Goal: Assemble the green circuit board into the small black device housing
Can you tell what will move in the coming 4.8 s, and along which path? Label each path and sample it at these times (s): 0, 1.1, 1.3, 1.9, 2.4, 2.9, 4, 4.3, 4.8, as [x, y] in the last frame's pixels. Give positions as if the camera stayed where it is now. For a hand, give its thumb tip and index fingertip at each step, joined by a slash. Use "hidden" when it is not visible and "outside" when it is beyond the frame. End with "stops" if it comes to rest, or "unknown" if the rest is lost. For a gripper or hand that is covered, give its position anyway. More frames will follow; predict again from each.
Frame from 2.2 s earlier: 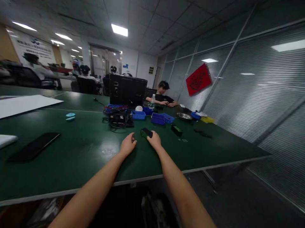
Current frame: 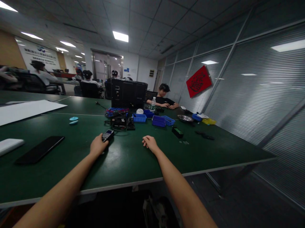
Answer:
small black device housing: [108, 136] [90, 137] [88, 135] [87, 136] [86, 137] [82, 137] [105, 139] [116, 139] [136, 144]
green circuit board: [108, 134] hidden hidden [90, 135] [86, 135] [81, 135] [105, 137] [116, 137] [136, 141]
left hand: [108, 140]/[103, 134] [88, 135]/[82, 135] [91, 135]/[80, 134] [89, 138]/[77, 134] [83, 136]/[73, 135] [85, 138]/[71, 134] [106, 141]/[100, 135] [118, 143]/[112, 136] [139, 150]/[132, 137]

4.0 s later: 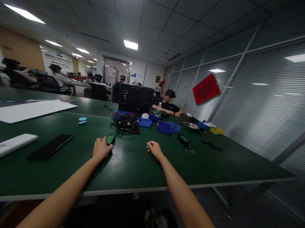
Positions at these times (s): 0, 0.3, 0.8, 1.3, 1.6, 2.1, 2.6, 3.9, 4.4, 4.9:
small black device housing: [111, 141] [121, 142] [140, 148] [144, 145] [150, 143] [157, 141] [154, 142] [165, 141] [164, 134] [150, 141]
green circuit board: [111, 139] [121, 140] [140, 146] [145, 144] [151, 141] [159, 139] hidden hidden hidden [166, 141]
left hand: [112, 144]/[106, 137] [123, 146]/[117, 138] [143, 155]/[137, 142] [139, 153]/[139, 142] stops
right hand: [148, 144]/[147, 145] [148, 144]/[146, 145] [148, 144]/[146, 145] [143, 148]/[146, 140] [150, 144]/[153, 140] [158, 140]/[161, 139] [153, 143]/[156, 139] [163, 144]/[168, 142] [162, 138]/[168, 133] [155, 140]/[151, 143]

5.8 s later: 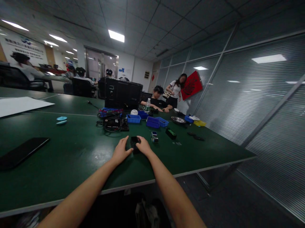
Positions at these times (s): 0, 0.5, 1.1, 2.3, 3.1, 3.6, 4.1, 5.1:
small black device housing: [135, 144] [136, 149] hidden [135, 149] [136, 150] [136, 148] [142, 140] [131, 142]
green circuit board: [154, 136] [156, 134] [153, 135] [148, 140] [137, 141] [136, 146] [143, 138] [129, 139]
left hand: [131, 149]/[129, 136] [133, 152]/[133, 141] unknown
right hand: [137, 144]/[137, 137] [153, 134]/[157, 134] [156, 140]/[155, 134] [148, 143]/[150, 137] [140, 145]/[140, 140] [140, 149]/[140, 140] [142, 141]/[147, 141] [127, 151]/[129, 141]

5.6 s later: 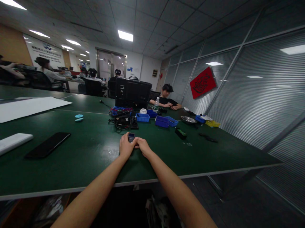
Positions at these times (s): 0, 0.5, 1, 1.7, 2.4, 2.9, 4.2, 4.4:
small black device housing: [132, 139] [119, 137] [98, 136] [98, 136] [99, 134] [97, 133] [79, 133] [79, 133]
green circuit board: [132, 137] [119, 136] [98, 134] [98, 134] [99, 133] [97, 132] [79, 131] [79, 131]
left hand: [135, 138]/[129, 132] [121, 139]/[117, 133] [88, 135]/[80, 131] [64, 141]/[51, 142] [103, 137]/[92, 133] [99, 138]/[93, 137] [84, 135]/[71, 134] [84, 134]/[73, 134]
right hand: [136, 139]/[133, 139] [141, 139]/[141, 137] [140, 140]/[139, 138] stops

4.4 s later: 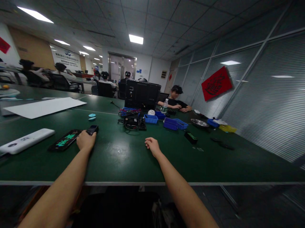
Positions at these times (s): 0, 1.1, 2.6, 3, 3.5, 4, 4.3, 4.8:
small black device housing: [92, 130] [146, 140] [174, 133] [154, 145] [151, 145] stops
green circuit board: [92, 129] [147, 137] [173, 139] [173, 139] [173, 139] [172, 137] [170, 138] [170, 140]
left hand: [96, 132]/[87, 132] [147, 148]/[146, 138] [138, 142]/[139, 137] [147, 145]/[146, 139] [149, 146]/[148, 137] stops
right hand: [147, 142]/[146, 140] [149, 138]/[149, 136] [176, 136]/[177, 133] [161, 139]/[161, 146] [157, 141]/[156, 148] [174, 138]/[175, 142] [171, 140]/[174, 137] [172, 143]/[174, 138]

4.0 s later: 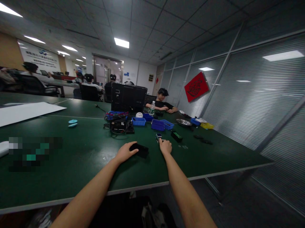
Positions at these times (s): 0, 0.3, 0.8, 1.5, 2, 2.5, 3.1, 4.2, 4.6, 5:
small black device housing: [139, 149] [139, 149] [139, 150] [139, 150] [139, 149] [139, 148] [139, 147] [139, 149] [158, 141] [153, 140]
green circuit board: [159, 137] [157, 139] [158, 140] [154, 141] [157, 140] [140, 143] [139, 145] [139, 146] [158, 138] [154, 138]
right hand: [161, 138]/[162, 142] [158, 140]/[161, 138] [160, 143]/[161, 139] [152, 145]/[156, 139] [157, 142]/[159, 141] [143, 146]/[143, 141] [143, 146]/[143, 140] [142, 149]/[143, 144] [160, 139]/[162, 140] [155, 143]/[157, 139]

